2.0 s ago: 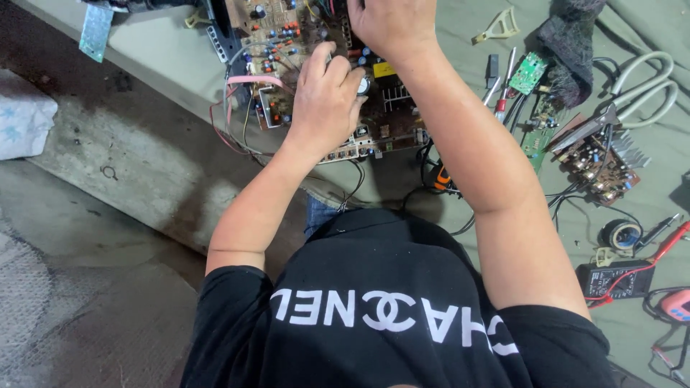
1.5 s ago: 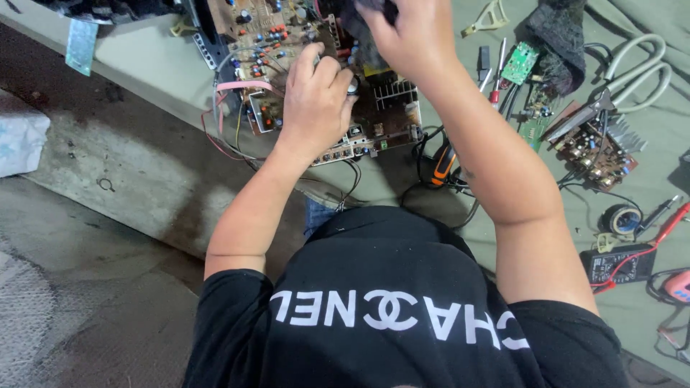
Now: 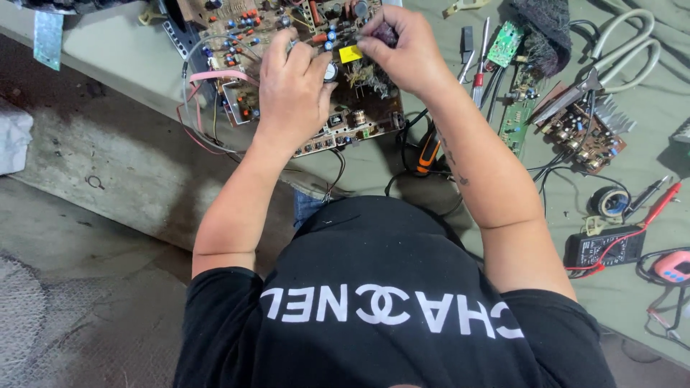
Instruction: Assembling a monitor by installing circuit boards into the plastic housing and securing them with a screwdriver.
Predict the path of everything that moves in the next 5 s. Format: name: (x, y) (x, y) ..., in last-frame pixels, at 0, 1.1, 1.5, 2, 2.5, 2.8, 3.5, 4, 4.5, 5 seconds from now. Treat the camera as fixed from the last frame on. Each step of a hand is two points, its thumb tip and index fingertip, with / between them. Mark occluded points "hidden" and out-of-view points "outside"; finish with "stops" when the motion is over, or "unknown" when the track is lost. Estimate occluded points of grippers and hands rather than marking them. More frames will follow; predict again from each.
dark frayed cleaning rag: (377, 54) (369, 60) (373, 60) (378, 49) (374, 44) (372, 67) (362, 62) (374, 65) (371, 56) (367, 52)
right hand: (358, 43)/(363, 38) (346, 44)/(348, 35) (351, 59)/(352, 39) (357, 41)/(357, 35) (350, 35)/(362, 29) (352, 59)/(359, 49) (345, 57)/(345, 43) (350, 56)/(354, 44) (349, 34)/(358, 36) (353, 36)/(363, 44)

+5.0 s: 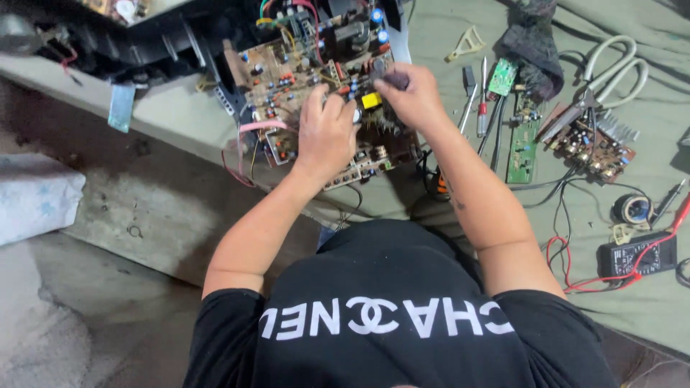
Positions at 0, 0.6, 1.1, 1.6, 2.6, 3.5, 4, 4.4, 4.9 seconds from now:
dark frayed cleaning rag: (388, 95) (459, 127) (436, 178) (439, 81) (402, 43) (416, 109) (407, 113) (389, 148) (365, 195)
left hand: (356, 122)/(352, 101) (443, 171)/(429, 123) (429, 174)/(435, 154) (406, 119)/(388, 88) (400, 118)/(389, 80) (398, 119)/(389, 87) (390, 130)/(387, 93) (407, 133)/(389, 101) (348, 203)/(351, 177)
right hand: (375, 84)/(384, 88) (447, 120)/(452, 92) (438, 178)/(441, 169) (426, 72)/(430, 61) (416, 42)/(403, 31) (410, 111)/(413, 107) (405, 119)/(407, 111) unknown

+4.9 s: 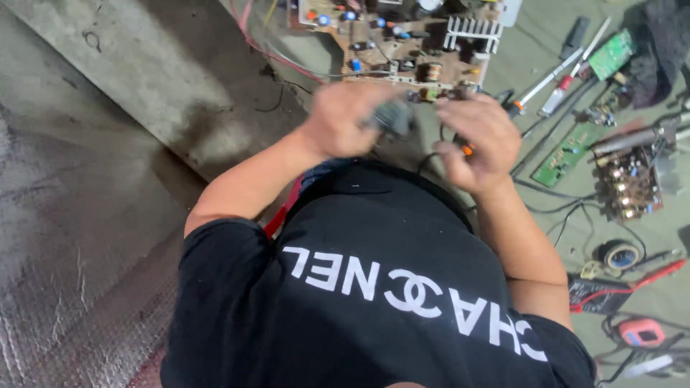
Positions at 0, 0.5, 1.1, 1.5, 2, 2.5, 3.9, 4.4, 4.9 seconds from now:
dark frayed cleaning rag: (390, 116) outside outside outside outside outside (321, 102) (334, 91) (338, 93)
left hand: (365, 116)/(385, 84) outside (308, 8)/outside outside outside (324, 6)/(301, 10) (314, 80)/(294, 73) (340, 71)/(344, 69) (340, 64)/(328, 69)
right hand: (447, 138)/(447, 119) (453, 13)/outside (439, 23)/outside (432, 27)/outside stops

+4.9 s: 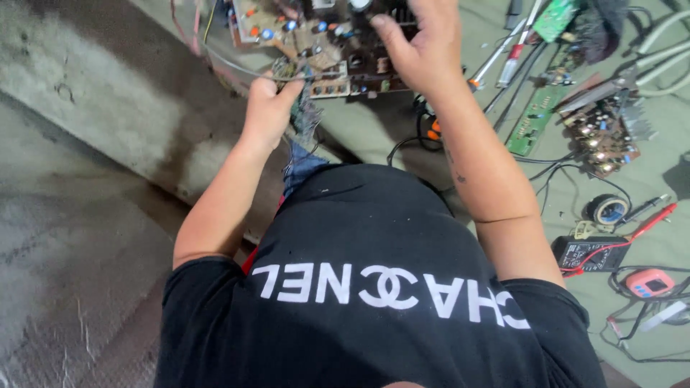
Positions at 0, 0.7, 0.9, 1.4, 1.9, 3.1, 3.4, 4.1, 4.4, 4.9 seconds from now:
dark frayed cleaning rag: (303, 106) (295, 93) (296, 92) (291, 88) (300, 95) (277, 83) (274, 76) (285, 89) (302, 99) (301, 99)
left hand: (299, 78)/(288, 85) (300, 79)/(301, 72) (301, 82)/(297, 80) (295, 81)/(271, 97) (305, 79)/(295, 53) (268, 78)/(263, 63) (259, 86)/(255, 59) (274, 69)/(253, 54) (293, 88)/(281, 79) (292, 92)/(282, 72)
right hand: (381, 17)/outside (376, 20)/outside (377, 21)/outside (377, 19)/outside (377, 17)/outside (266, 329)/(232, 315) unknown

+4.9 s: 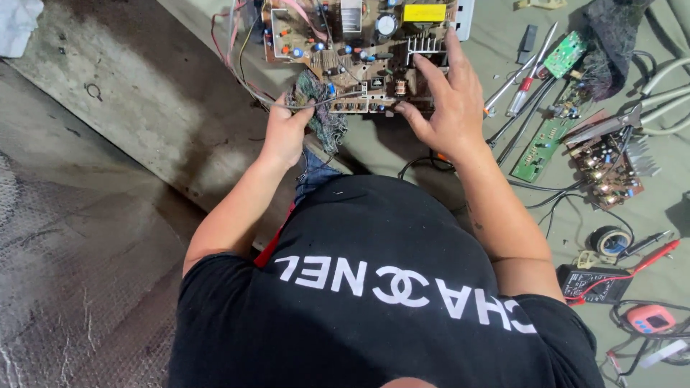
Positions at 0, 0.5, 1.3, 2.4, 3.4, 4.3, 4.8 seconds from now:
dark frayed cleaning rag: (320, 110) (305, 111) (297, 93) (317, 127) (314, 133) (320, 129) (305, 107)
left hand: (312, 103)/(305, 83) (295, 123)/(283, 131) (289, 86)/(283, 69) (304, 108)/(306, 99) (316, 120)/(314, 104) (312, 103)/(314, 90) (303, 97)/(299, 82)

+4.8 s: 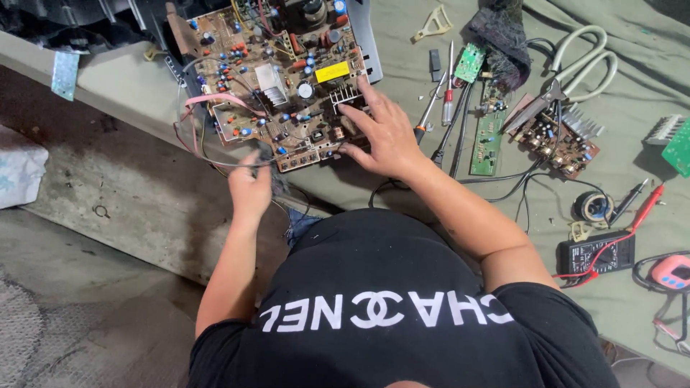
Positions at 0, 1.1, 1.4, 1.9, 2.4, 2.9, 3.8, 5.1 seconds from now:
dark frayed cleaning rag: (270, 170) (265, 164) (273, 171) (267, 158) (264, 155) (263, 150) (261, 151) (270, 154)
left hand: (265, 163)/(259, 151) (268, 165)/(266, 157) (270, 166)/(271, 163) (263, 159)/(260, 151) (258, 155)/(256, 149) (259, 150)/(258, 144) (260, 150)/(259, 144) (275, 156)/(270, 150)

